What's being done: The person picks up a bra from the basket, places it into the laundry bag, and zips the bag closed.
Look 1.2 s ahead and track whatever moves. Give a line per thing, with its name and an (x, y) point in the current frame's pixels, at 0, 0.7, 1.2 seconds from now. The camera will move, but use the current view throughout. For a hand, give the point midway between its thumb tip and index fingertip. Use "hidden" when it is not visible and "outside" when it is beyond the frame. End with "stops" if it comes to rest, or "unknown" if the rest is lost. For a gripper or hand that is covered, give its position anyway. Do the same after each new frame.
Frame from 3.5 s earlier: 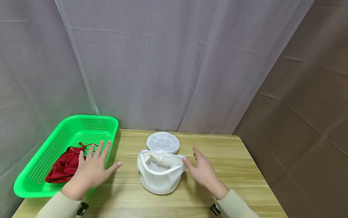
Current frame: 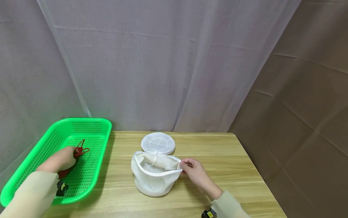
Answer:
red bra: (70, 166) (83, 156) (87, 146)
left hand: (82, 158) (90, 147) (92, 139)

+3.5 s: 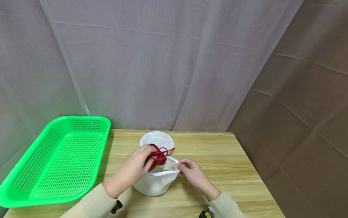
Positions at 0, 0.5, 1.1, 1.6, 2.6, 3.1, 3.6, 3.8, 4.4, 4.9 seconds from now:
red bra: (157, 158) (158, 167) (152, 170) (149, 189) (148, 177) (149, 157) (151, 155) (153, 161) stops
white mesh laundry bag: (156, 177) (157, 183) (157, 188) (166, 172) (169, 172) (152, 181) stops
left hand: (162, 155) (165, 172) (151, 162) (145, 165) (143, 160) (145, 149) (149, 146) (151, 150) (149, 156) (147, 158)

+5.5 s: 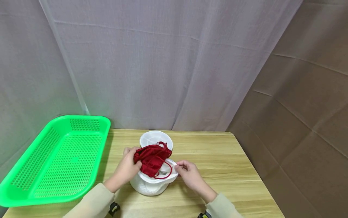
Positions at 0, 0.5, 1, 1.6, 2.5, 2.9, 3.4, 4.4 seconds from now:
red bra: (152, 159) (146, 156) (150, 166) (151, 169) (146, 162) (150, 165) (153, 177) (148, 178)
white mesh laundry bag: (153, 181) (152, 174) (155, 183) (156, 187) (151, 180) (152, 183) (154, 189) (155, 193)
left hand: (147, 155) (141, 155) (148, 158) (146, 164) (139, 158) (150, 157) (156, 172) (153, 157)
right hand: (180, 166) (185, 160) (183, 161) (183, 161) (182, 159) (179, 160) stops

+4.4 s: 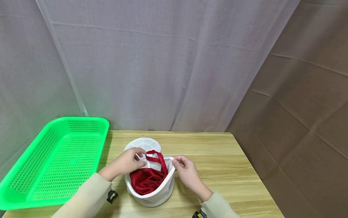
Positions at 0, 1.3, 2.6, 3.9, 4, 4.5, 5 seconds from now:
white mesh laundry bag: (154, 194) (155, 195) (155, 196) (152, 189) (152, 189) (153, 182) (153, 187)
left hand: (153, 158) (153, 158) (155, 178) (139, 172) (138, 171) (136, 155) (137, 161)
right hand: (178, 160) (180, 162) (179, 163) (180, 163) (180, 163) (188, 160) (187, 161)

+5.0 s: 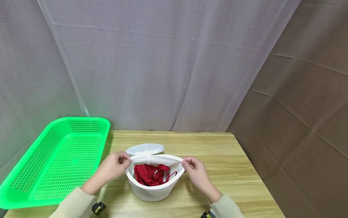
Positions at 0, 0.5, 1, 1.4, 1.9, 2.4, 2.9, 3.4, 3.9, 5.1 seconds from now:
white mesh laundry bag: (153, 187) (154, 187) (154, 186) (154, 187) (154, 187) (153, 187) (153, 187) (154, 186) (156, 176) (153, 180)
left hand: (137, 160) (136, 147) (136, 148) (137, 145) (137, 139) (140, 140) (141, 145) (143, 157) (141, 162) (150, 152)

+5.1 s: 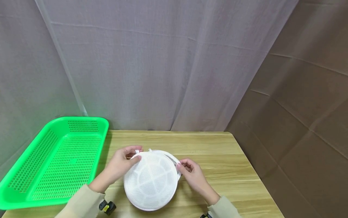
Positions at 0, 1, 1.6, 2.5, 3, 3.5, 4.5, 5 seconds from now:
white mesh laundry bag: (152, 180) (155, 186) (154, 188) (154, 190) (154, 190) (153, 188) (150, 189) (150, 186)
left hand: (148, 152) (157, 162) (158, 165) (159, 166) (159, 165) (156, 161) (154, 160) (150, 154)
right hand: (183, 164) (170, 157) (165, 162) (169, 162) (169, 164) (173, 161) (171, 164) (176, 162)

